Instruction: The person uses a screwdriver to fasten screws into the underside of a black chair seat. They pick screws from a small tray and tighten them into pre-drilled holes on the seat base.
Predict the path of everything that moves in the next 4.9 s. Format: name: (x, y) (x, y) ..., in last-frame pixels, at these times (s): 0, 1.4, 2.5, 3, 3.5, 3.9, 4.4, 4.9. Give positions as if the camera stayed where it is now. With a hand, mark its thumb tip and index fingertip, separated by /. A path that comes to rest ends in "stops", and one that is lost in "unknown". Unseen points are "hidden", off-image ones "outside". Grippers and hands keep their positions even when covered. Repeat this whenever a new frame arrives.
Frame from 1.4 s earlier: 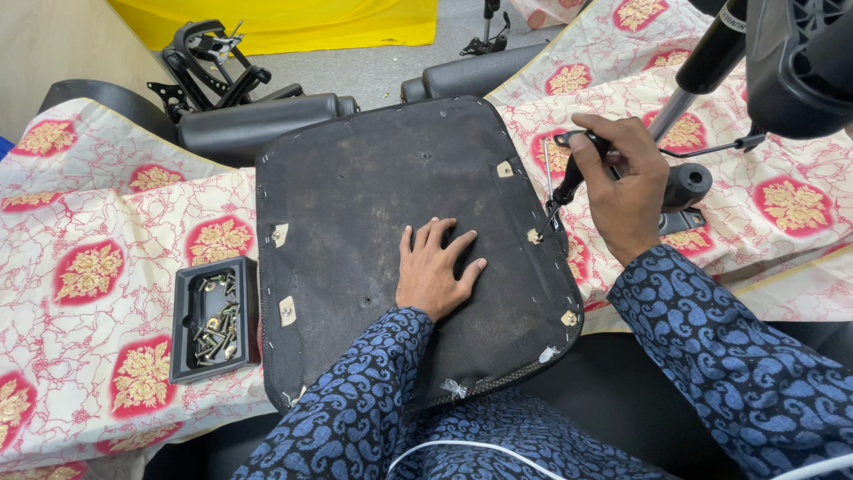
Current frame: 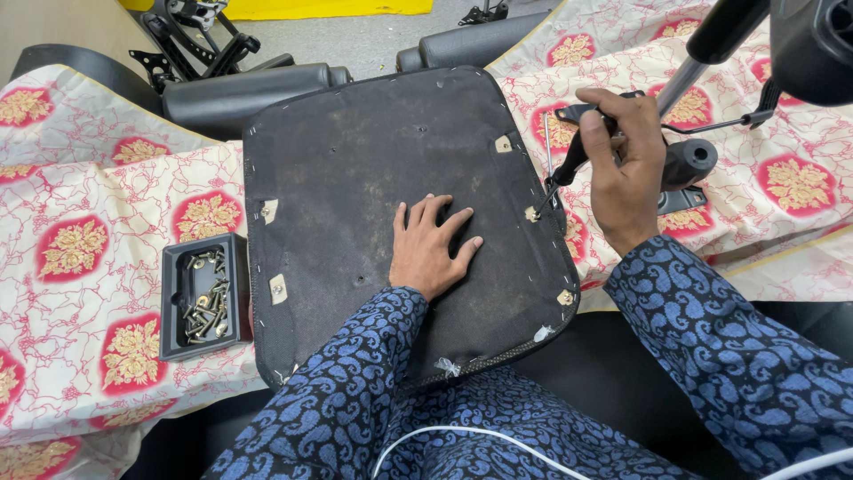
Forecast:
left hand: (478, 242)/(467, 213) (543, 267)/(535, 201) (543, 271)/(535, 209) stops
right hand: (586, 119)/(584, 96) (599, 128)/(593, 93) (604, 117)/(600, 86) (588, 120)/(594, 101) (585, 121)/(595, 95) (609, 126)/(602, 88) (606, 119)/(599, 91) (584, 120)/(587, 99)

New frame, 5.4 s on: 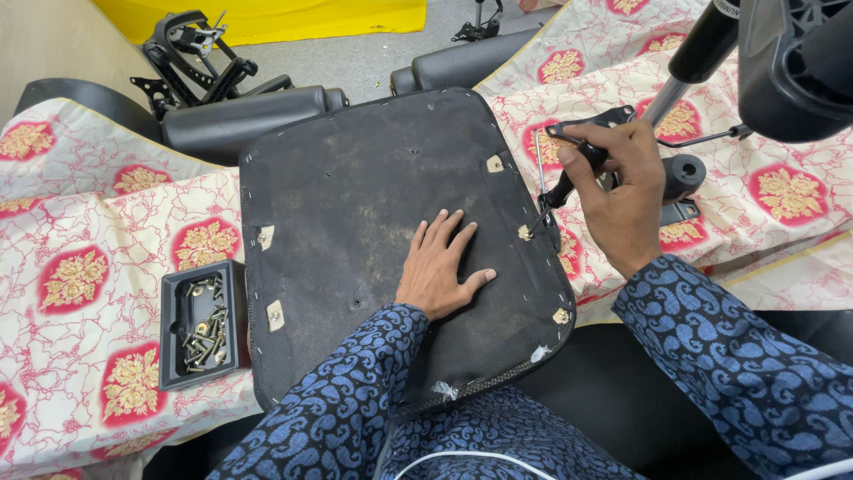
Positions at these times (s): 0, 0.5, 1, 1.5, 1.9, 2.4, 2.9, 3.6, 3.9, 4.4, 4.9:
left hand: (494, 275)/(470, 223) (475, 276)/(450, 227) (473, 273)/(449, 226) unknown
right hand: (566, 152)/(569, 128) (566, 152)/(569, 124) (574, 151)/(571, 122) (582, 151)/(579, 117) (591, 149)/(583, 109) (593, 148)/(581, 115) (588, 145)/(574, 113) (567, 143)/(566, 121) (579, 148)/(569, 114) (575, 146)/(564, 110) (569, 148)/(566, 110)

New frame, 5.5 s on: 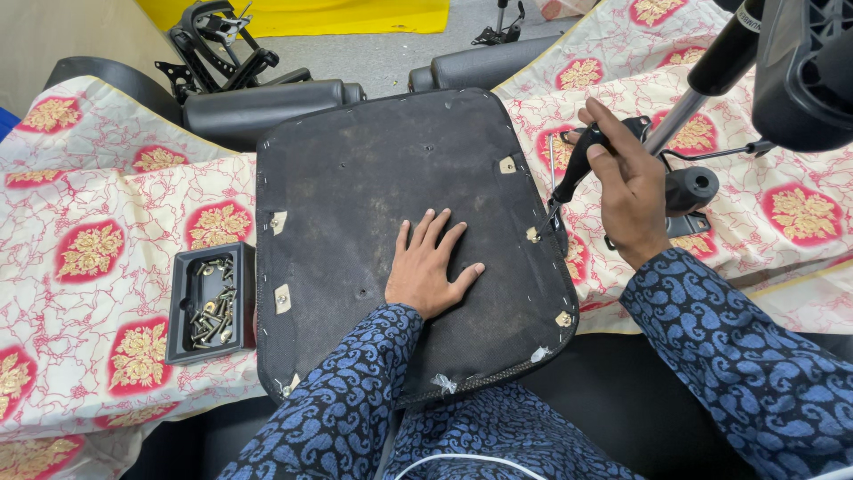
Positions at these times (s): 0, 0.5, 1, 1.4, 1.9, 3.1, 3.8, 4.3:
right hand: (596, 152)/(592, 109) (586, 144)/(579, 113) (568, 147)/(575, 121) (579, 145)/(578, 108) (578, 143)/(574, 110) (561, 147)/(572, 127) (564, 143)/(566, 117) (557, 150)/(564, 122)

